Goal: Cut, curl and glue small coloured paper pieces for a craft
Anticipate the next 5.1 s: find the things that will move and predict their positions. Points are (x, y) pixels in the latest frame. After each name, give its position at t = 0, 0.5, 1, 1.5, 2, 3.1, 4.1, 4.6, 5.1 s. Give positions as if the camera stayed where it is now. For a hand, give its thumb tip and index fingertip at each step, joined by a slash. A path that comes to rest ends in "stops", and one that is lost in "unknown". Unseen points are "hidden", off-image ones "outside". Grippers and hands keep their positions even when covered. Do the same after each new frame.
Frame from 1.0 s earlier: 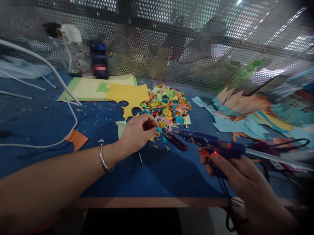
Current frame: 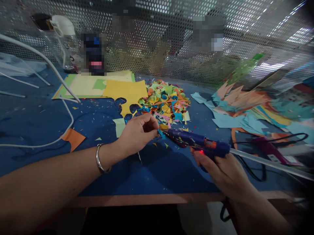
dark blue hot glue gun: (200, 142) (200, 144) (200, 144) (200, 145) (201, 145) (208, 132) hidden hidden hidden
left hand: (157, 134)/(157, 130) (157, 134)/(157, 131) (158, 135)/(157, 131) (158, 135)/(157, 131) (159, 134)/(157, 130) (161, 131)/(153, 125) (166, 133)/(156, 126) (159, 131)/(159, 126) (159, 134)/(162, 125)
right hand: (193, 151)/(199, 167) (194, 154)/(199, 166) (195, 156)/(191, 156) (194, 156)/(191, 157) (197, 158)/(190, 150) (210, 138)/(212, 134) (164, 130)/(165, 132) (163, 129)/(166, 133) (165, 130)/(167, 132)

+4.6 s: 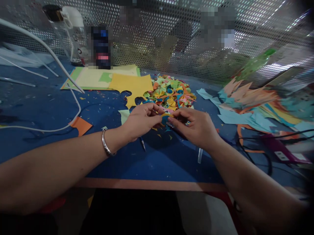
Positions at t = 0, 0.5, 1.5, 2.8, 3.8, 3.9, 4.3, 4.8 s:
small yellow and blue paper piece: (165, 117) (167, 120) (166, 117) (169, 118) (171, 117) stops
left hand: (164, 120)/(164, 115) (164, 123)/(167, 114) (164, 119)/(162, 118) (172, 119)/(169, 114) (173, 123)/(172, 113) (173, 124)/(173, 114) (174, 124)/(175, 114) (172, 125)/(171, 113)

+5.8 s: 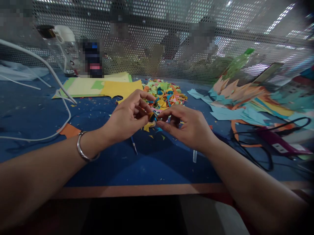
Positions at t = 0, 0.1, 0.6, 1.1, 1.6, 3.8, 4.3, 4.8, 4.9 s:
dark blue hot glue gun: (216, 135) (216, 135) (216, 135) (216, 135) (216, 135) (226, 124) (213, 131) (200, 138) (200, 138)
small yellow and blue paper piece: (154, 117) (153, 118) (153, 118) (153, 118) (154, 117) (158, 125) (158, 128) stops
left hand: (149, 120)/(153, 102) (149, 120)/(153, 102) (148, 119)/(151, 110) (147, 120)/(149, 115) (146, 119)/(148, 118) (151, 127)/(152, 125) (149, 129)/(153, 127) stops
right hand: (157, 124)/(160, 120) (157, 124)/(160, 121) (157, 124)/(158, 121) (158, 124)/(159, 124) (159, 123)/(161, 123) (216, 128)/(212, 130) unknown

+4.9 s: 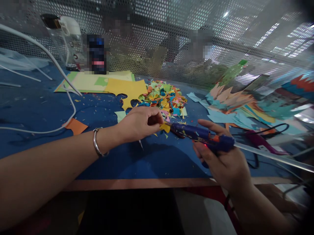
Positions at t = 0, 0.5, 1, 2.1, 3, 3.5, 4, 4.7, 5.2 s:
dark blue hot glue gun: (205, 136) (203, 137) (202, 138) hidden hidden hidden hidden (209, 123) (209, 123)
small yellow and blue paper piece: (165, 127) (165, 128) (165, 129) (170, 125) (173, 119) (172, 118) (168, 119) (157, 125) (152, 134)
left hand: (158, 126)/(161, 126) (156, 127)/(161, 126) (157, 126)/(161, 127) (161, 125)/(165, 125) (167, 125)/(165, 122) (167, 118)/(165, 110) (167, 124)/(162, 124) (148, 94)/(145, 98) (136, 108)/(137, 110)

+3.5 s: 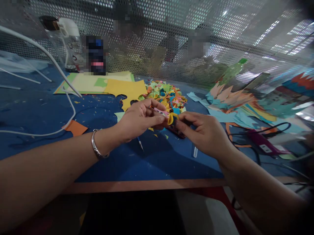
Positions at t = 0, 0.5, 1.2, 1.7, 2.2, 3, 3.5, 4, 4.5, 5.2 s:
small yellow and blue paper piece: (171, 119) (168, 120) (156, 126) (152, 135) (151, 138) stops
snips with dark red handles: (175, 131) (175, 131) (175, 131) (175, 131) (175, 131) (175, 131) (169, 123) (174, 115) (171, 108) (171, 111)
small light green paper piece: (120, 116) (120, 116) (120, 116) (120, 116) (120, 116) (120, 116) (143, 97) (166, 113) (160, 108) (157, 106)
left hand: (167, 119)/(165, 111) (167, 124)/(161, 125) (148, 95)/(145, 99) (135, 109)/(136, 111) (135, 106)/(135, 108) (122, 115)/(119, 114) (141, 96)/(137, 96) (166, 109)/(158, 112) (159, 104)/(152, 108) (165, 112)/(155, 107)
right hand: (175, 122)/(178, 132) (171, 120)/(172, 133) (159, 127)/(161, 134) (151, 138)/(154, 137) (167, 121)/(166, 127) (176, 112)/(177, 117) (170, 125)/(172, 128) (167, 122)/(169, 125) (170, 115)/(172, 112) (165, 118)/(165, 110)

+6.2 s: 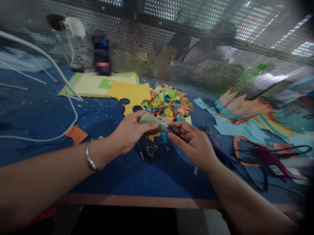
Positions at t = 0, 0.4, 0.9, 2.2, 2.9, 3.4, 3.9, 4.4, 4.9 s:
small light green paper piece: (153, 123) (153, 124) (154, 124) (155, 125) (156, 128) (157, 129) (159, 129) (159, 132) (161, 135)
left hand: (164, 125)/(155, 122) (163, 125)/(155, 123) (164, 126)/(155, 123) (165, 127)/(158, 126) (166, 130)/(161, 129) (168, 131)/(162, 130) (167, 130)/(163, 129) (169, 133)/(163, 135) (171, 135)/(164, 138)
right hand: (167, 135)/(167, 128) (167, 136)/(167, 129) (168, 136)/(167, 131) (169, 136)/(167, 133) (168, 137)/(167, 134) (169, 137)/(167, 134) (170, 136)/(168, 133) (169, 137)/(168, 134) (169, 138)/(167, 135)

